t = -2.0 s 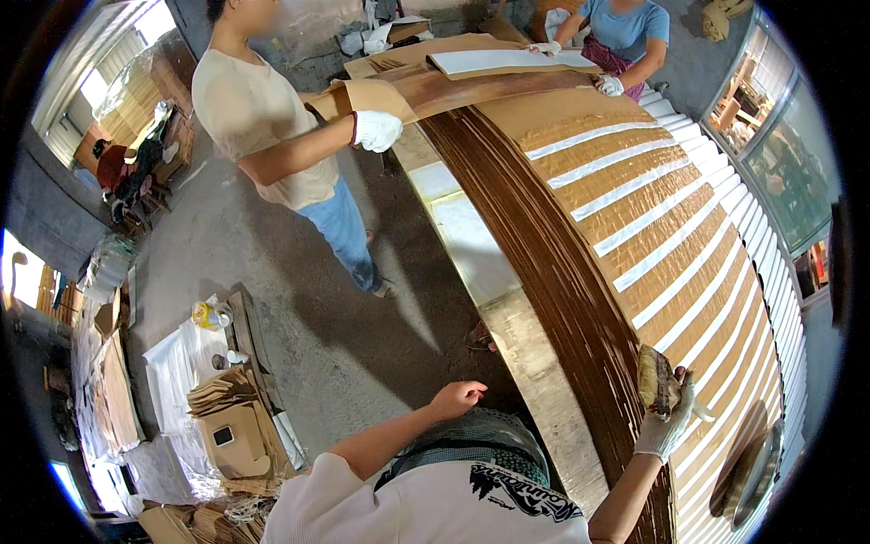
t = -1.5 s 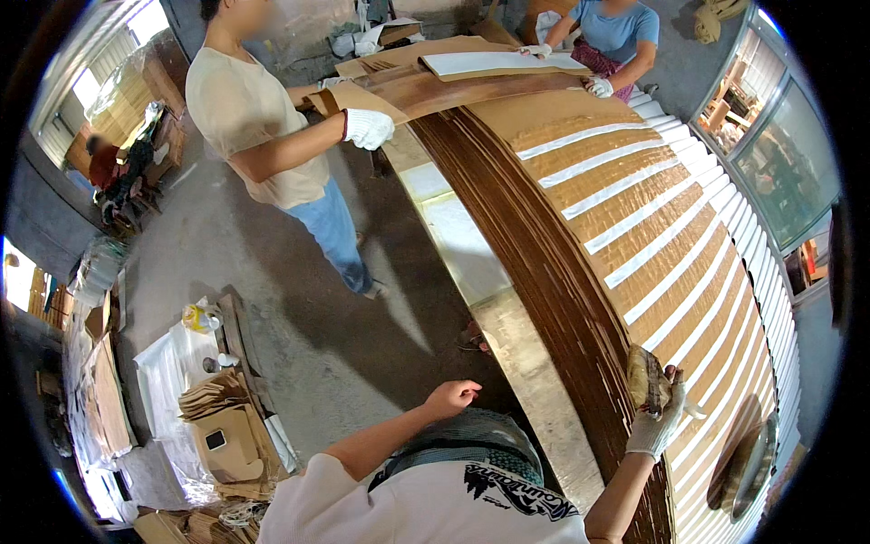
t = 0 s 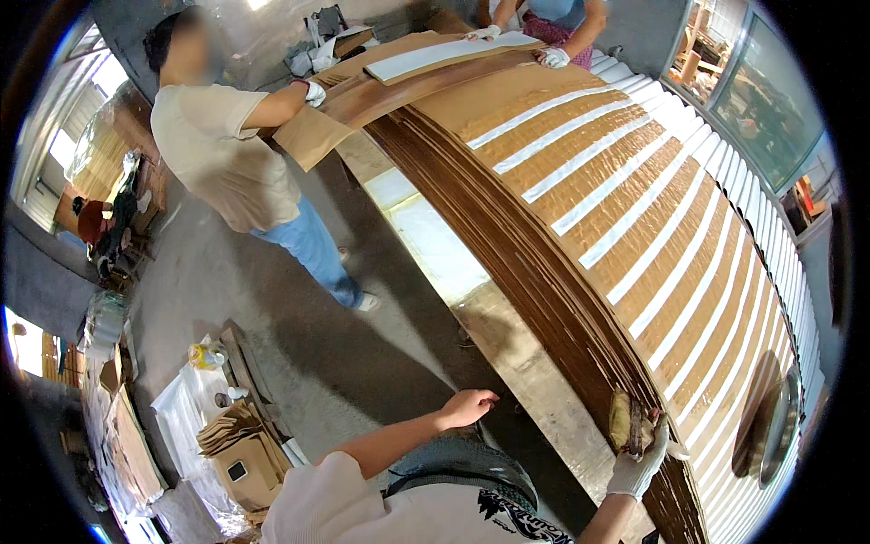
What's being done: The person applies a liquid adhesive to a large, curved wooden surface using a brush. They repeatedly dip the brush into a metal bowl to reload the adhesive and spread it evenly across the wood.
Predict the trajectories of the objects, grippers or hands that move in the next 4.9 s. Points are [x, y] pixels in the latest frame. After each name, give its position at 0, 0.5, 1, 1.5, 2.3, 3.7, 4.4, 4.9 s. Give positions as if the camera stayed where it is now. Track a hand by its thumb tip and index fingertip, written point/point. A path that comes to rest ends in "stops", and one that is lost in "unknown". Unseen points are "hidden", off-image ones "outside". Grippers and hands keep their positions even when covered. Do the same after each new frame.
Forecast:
wide wooden-handled brush: [632, 424] [619, 533] outside outside outside [774, 441] hidden hidden
round metal bowl: [776, 428] [776, 428] [776, 428] [776, 428] [776, 428] [762, 414] hidden hidden
left hand: [489, 404]/[497, 399] [530, 463]/[539, 460] [576, 494]/[587, 482] [613, 543]/[621, 541] outside/[636, 543] [750, 354]/[737, 351] unknown
right hand: [665, 422]/[657, 408] outside/[644, 531] outside outside unknown

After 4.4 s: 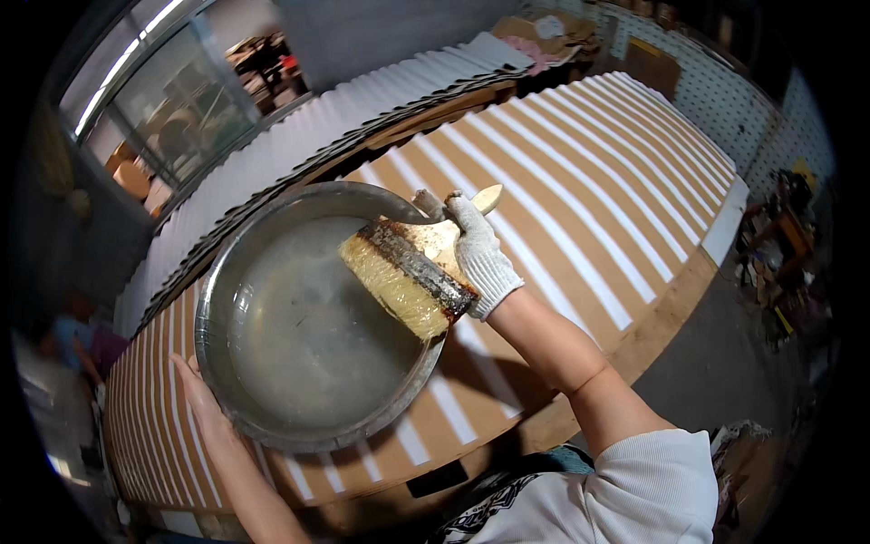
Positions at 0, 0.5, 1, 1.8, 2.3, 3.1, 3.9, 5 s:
wide wooden-handled brush: [419, 268] [653, 193] [650, 207] [629, 186] [634, 153] [258, 284] [187, 438] [170, 322]
round metal bowl: [324, 317] [582, 205] [597, 200] [592, 187] stops
left hand: [172, 350]/[210, 342] [394, 208]/[441, 216] [473, 192]/[503, 206] [457, 353]/[476, 353] outside/[436, 539] outside outside [246, 527]/[237, 517]
right hand: [459, 194]/[419, 198] [683, 151]/[665, 144] [678, 173]/[657, 164] [627, 160]/[622, 152] [646, 134]/[636, 147] [264, 255]/[259, 268] [171, 427]/[176, 414] [174, 324]/[172, 313]

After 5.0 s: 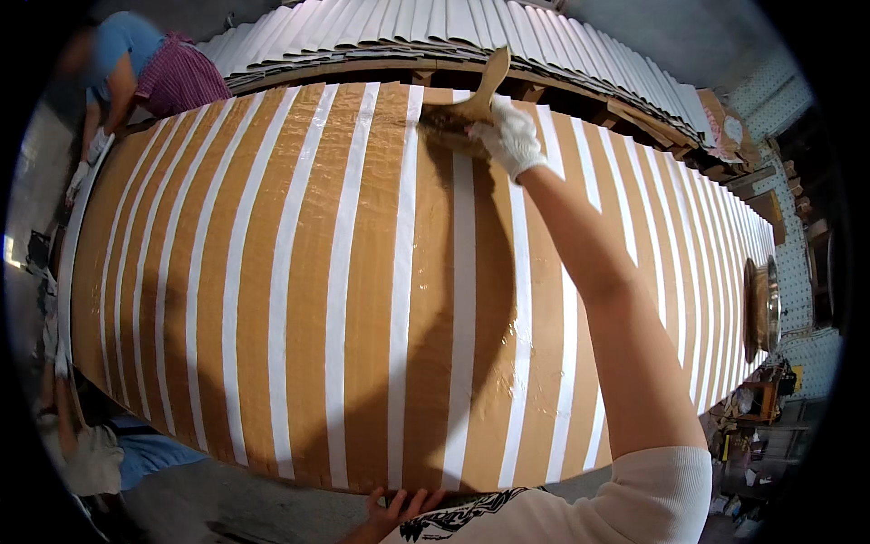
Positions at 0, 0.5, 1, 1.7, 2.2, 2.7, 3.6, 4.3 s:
wide wooden-handled brush: [459, 117] [448, 140] [488, 446] [432, 481] [442, 499] [512, 457] [542, 291] [525, 131]
left hand: [426, 493]/[434, 484] [433, 495]/[441, 487] [431, 489]/[443, 477] [384, 493]/[385, 486] [369, 486]/[370, 470] [364, 487]/[367, 471] [453, 492]/[466, 479] [448, 499]/[462, 491]
right hand: [474, 128]/[480, 110] [470, 151]/[469, 127] [482, 450]/[460, 443] [466, 473]/[439, 461] [462, 490]/[442, 480] [531, 454]/[520, 436] [560, 304]/[567, 279] [541, 135]/[544, 110]

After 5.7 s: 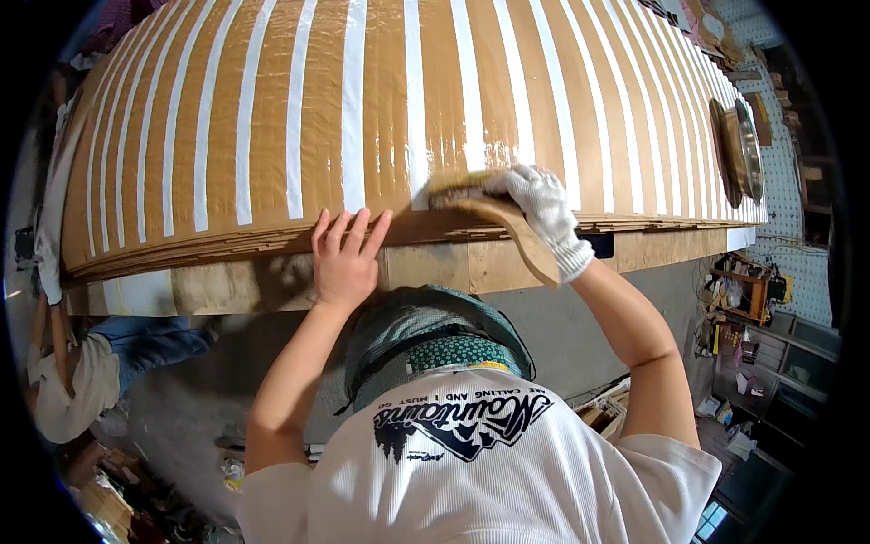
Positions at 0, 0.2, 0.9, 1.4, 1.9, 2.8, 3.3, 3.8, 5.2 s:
wide wooden-handled brush: [483, 204] [477, 157] outside outside outside outside outside outside [433, 162]
left hand: [365, 252]/[389, 216] [367, 251]/[389, 219] [378, 279]/[385, 258] [395, 292]/[384, 263] [366, 278]/[378, 285] [387, 321]/[393, 320] [377, 319]/[383, 305] [399, 272]/[399, 252] [287, 238]/[276, 213]
right hand: [492, 194]/[497, 181] [499, 171]/[503, 145] outside outside outside outside outside outside [423, 176]/[395, 160]

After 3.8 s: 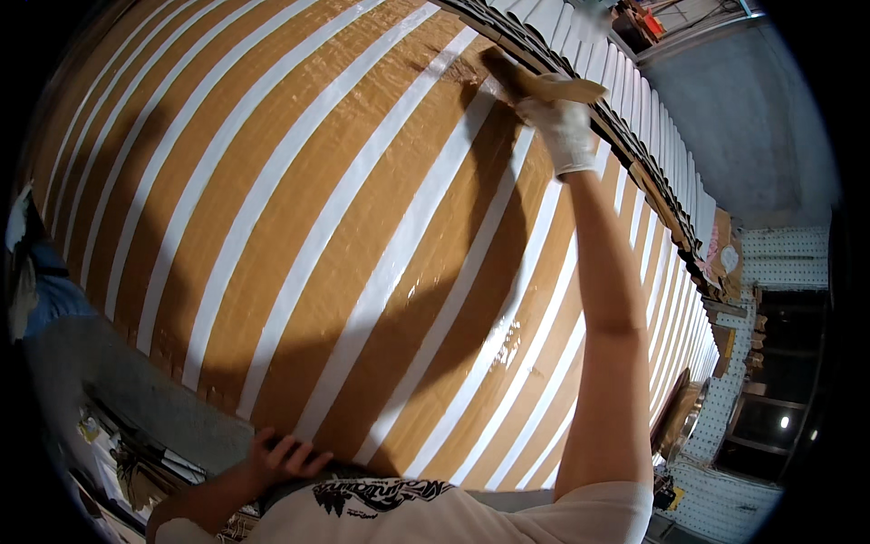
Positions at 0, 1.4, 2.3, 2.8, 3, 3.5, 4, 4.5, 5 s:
wide wooden-handled brush: [519, 82] [400, 431] [430, 275] [377, 160] [559, 162] [429, 55] [597, 147] [497, 117] [442, 123]
left hand: [318, 458]/[326, 454] [228, 402]/[224, 382] [210, 393]/[218, 379] [217, 405]/[213, 384] [213, 403]/[214, 388] [208, 405]/[208, 386] [216, 410]/[210, 388] [209, 400]/[212, 385] [214, 396]/[218, 380]
right hand: [523, 100]/[530, 84] [379, 445]/[360, 423] [429, 303]/[446, 289] [396, 171]/[417, 170] [553, 162]/[559, 167] [452, 47]/[458, 55] [595, 129]/[597, 145] [504, 107]/[518, 118] [444, 138]/[462, 147]

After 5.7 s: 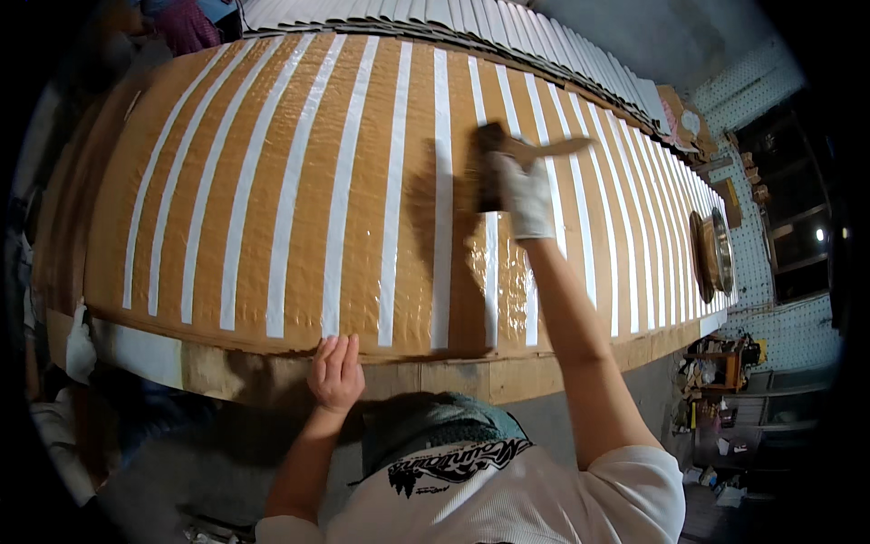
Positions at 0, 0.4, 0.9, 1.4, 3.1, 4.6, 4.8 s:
wide wooden-handled brush: [500, 158] [516, 206] [372, 260] [607, 284] stops
left hand: [346, 355]/[352, 338] [342, 353]/[350, 331] [335, 352]/[343, 328] [327, 356]/[334, 327] [579, 310]/[586, 287] stops
right hand: [496, 156]/[505, 146] [523, 205]/[530, 197] [390, 271]/[408, 238] [613, 280]/[618, 285] [654, 294]/[657, 279] [651, 309]/[654, 288] [647, 307]/[649, 288]

